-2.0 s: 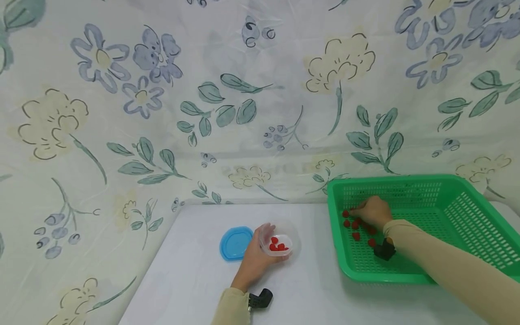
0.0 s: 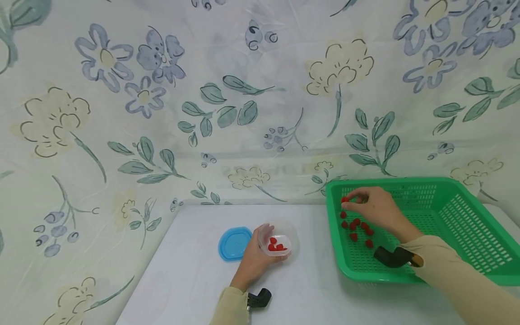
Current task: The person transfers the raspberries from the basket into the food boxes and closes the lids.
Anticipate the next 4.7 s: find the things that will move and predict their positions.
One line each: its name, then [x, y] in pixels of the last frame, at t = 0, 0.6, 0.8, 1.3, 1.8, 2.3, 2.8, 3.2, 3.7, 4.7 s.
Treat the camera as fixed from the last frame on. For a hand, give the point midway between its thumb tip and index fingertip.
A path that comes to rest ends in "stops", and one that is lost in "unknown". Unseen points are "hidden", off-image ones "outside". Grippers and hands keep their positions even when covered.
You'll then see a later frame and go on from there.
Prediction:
red raspberry: [344, 200] [337, 208] [331, 211] [310, 221] [292, 224] [278, 231] [279, 232] [288, 241] stops
right hand: [328, 202] [320, 209] [316, 212] [296, 222] [278, 226] [266, 233] [266, 233] [265, 233] [265, 228] [295, 209]

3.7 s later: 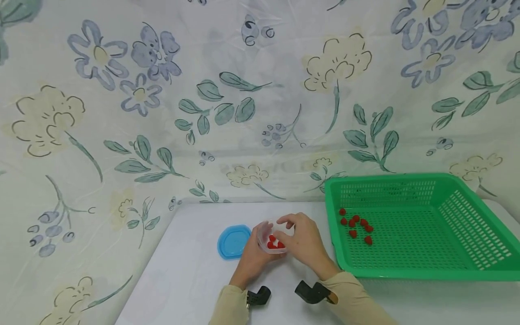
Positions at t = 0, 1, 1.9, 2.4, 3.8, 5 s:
right hand: [263, 226] [294, 207] [324, 190] [325, 189] [329, 212] [328, 214]

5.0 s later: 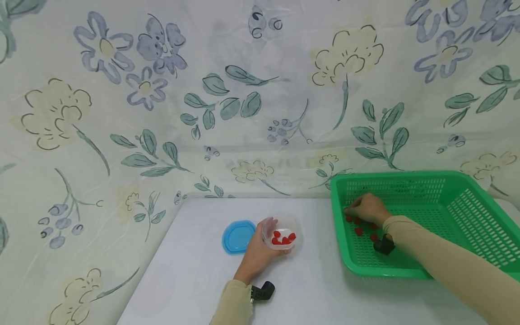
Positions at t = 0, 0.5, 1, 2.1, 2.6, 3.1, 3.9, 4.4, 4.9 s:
red raspberry: [347, 210] [346, 205] [344, 195] [336, 202] [323, 207] [300, 214] [285, 226] [284, 230] [284, 238]
right hand: [333, 211] [333, 205] [329, 193] [320, 201] [309, 208] [286, 216] [272, 225] [271, 230] [271, 231]

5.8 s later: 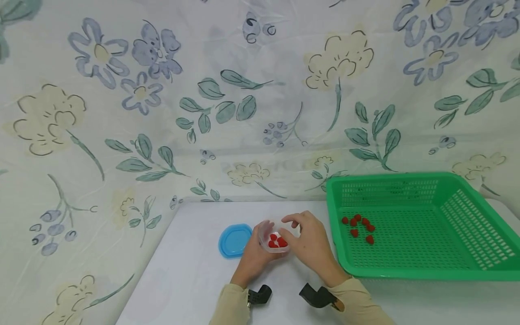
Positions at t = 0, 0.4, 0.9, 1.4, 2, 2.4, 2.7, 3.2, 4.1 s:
right hand: [269, 225] [281, 216] [299, 210] [321, 201] [340, 192] [346, 189] [349, 189] [347, 200] [342, 216]

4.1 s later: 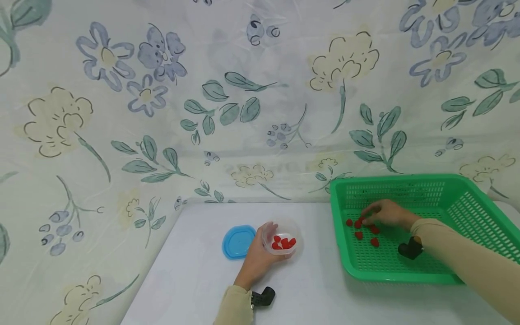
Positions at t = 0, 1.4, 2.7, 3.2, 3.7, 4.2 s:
red raspberry: [362, 219] [361, 203] [339, 219] [322, 223] [308, 224] [292, 228]
right hand: [347, 218] [343, 204] [322, 220] [306, 225] [292, 226] [277, 229]

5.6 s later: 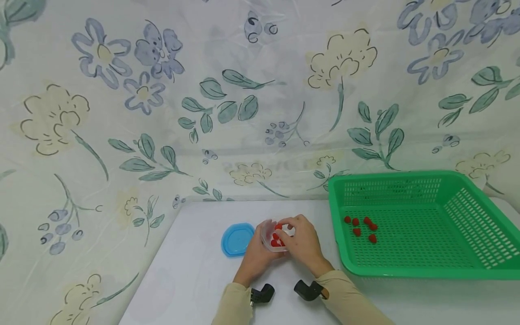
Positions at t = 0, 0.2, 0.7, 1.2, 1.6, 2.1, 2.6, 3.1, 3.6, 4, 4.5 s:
right hand: [265, 227] [265, 227] [265, 225] [265, 224] [272, 219] [291, 213] [310, 204] [327, 194] [344, 189] [350, 188] [356, 193]

